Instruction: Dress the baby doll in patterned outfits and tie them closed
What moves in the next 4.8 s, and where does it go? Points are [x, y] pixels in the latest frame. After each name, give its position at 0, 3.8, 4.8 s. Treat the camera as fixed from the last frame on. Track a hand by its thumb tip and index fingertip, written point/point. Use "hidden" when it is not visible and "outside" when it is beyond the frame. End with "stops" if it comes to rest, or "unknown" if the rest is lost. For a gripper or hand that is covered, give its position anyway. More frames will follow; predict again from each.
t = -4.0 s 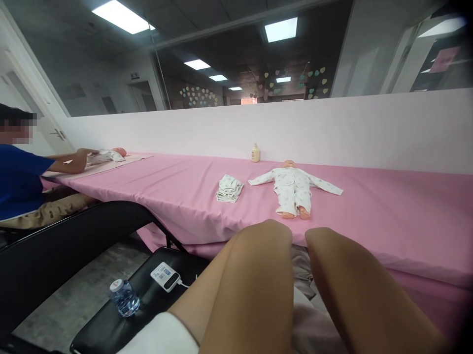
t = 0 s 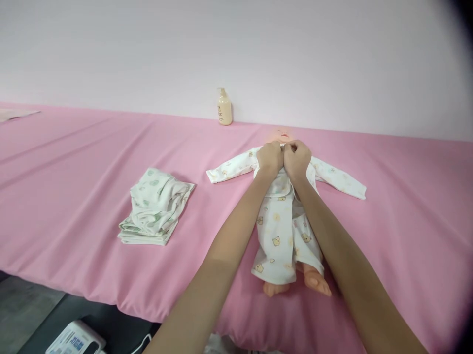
left hand: [282, 147]/[279, 151] [291, 150]/[287, 152] [290, 145]/[286, 149]

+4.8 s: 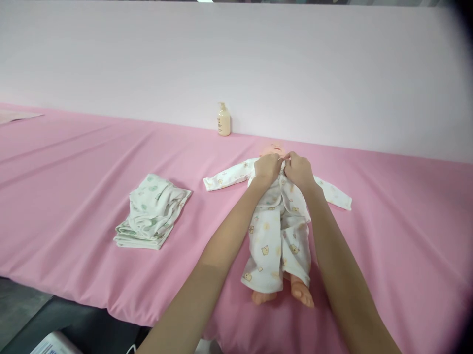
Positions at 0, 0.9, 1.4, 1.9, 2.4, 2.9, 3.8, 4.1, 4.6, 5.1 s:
left hand: [282, 158]/[278, 162] [277, 161]/[277, 164] [282, 159]/[276, 165] [276, 159]/[276, 157] [277, 156]/[282, 153] [275, 155]/[281, 152] [278, 168]/[282, 168] [279, 166]/[280, 164] [275, 169]/[276, 165] [279, 168]/[278, 170]

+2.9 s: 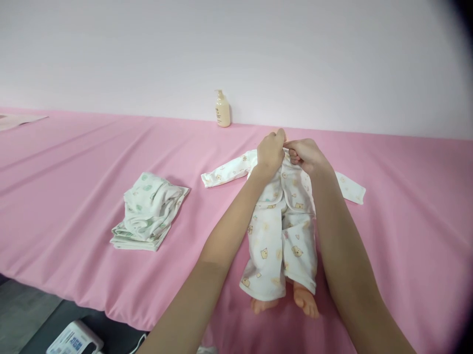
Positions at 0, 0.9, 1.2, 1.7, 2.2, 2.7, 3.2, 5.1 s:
left hand: [277, 145]/[284, 141] [280, 161]/[285, 160] [282, 158]/[282, 155] [277, 162]/[278, 157] [281, 161]/[281, 162] [280, 161]/[282, 164] [282, 159]/[283, 162] [286, 172]/[290, 169]

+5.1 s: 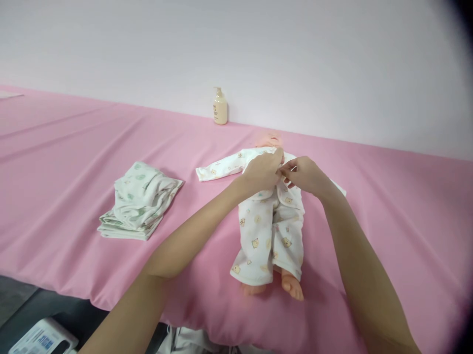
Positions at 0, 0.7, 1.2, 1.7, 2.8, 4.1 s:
white patterned baby pants: [270, 239] [270, 239] [270, 239] [270, 239] [271, 242] [270, 267]
left hand: [279, 170]/[282, 167] [275, 169]/[284, 160] [263, 165]/[269, 154] unknown
right hand: [284, 174]/[282, 179] [277, 162]/[283, 170] [276, 169]/[279, 169] [352, 170]/[353, 161] [278, 187]/[282, 171] [281, 237]/[284, 211]

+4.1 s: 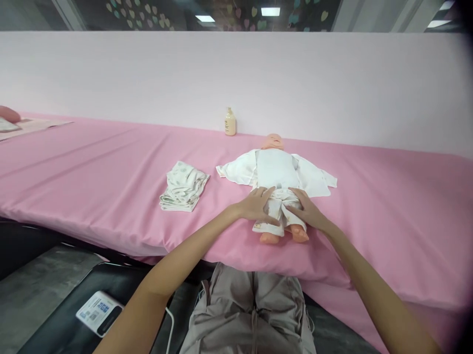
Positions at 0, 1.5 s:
white patterned baby pants: [280, 210] [281, 241]
left hand: [279, 225]/[275, 186] [276, 253]/[288, 240]
right hand: [286, 204]/[287, 189] [297, 250]/[291, 237]

